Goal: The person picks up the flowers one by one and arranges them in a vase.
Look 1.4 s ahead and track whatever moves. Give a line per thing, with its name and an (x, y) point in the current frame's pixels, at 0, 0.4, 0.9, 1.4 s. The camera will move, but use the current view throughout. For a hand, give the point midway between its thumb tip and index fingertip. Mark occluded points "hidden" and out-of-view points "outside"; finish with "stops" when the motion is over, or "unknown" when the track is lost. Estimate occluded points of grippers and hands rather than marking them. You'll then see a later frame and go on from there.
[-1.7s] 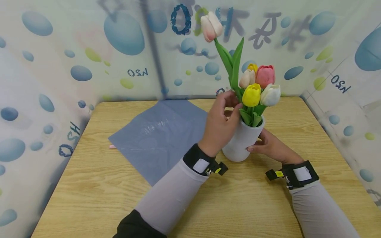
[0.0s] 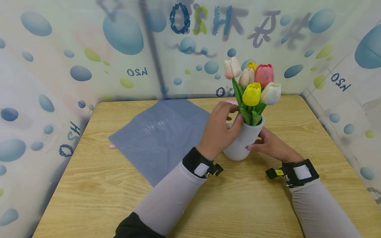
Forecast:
left hand: (238, 113) (239, 115) (240, 119) (236, 123)

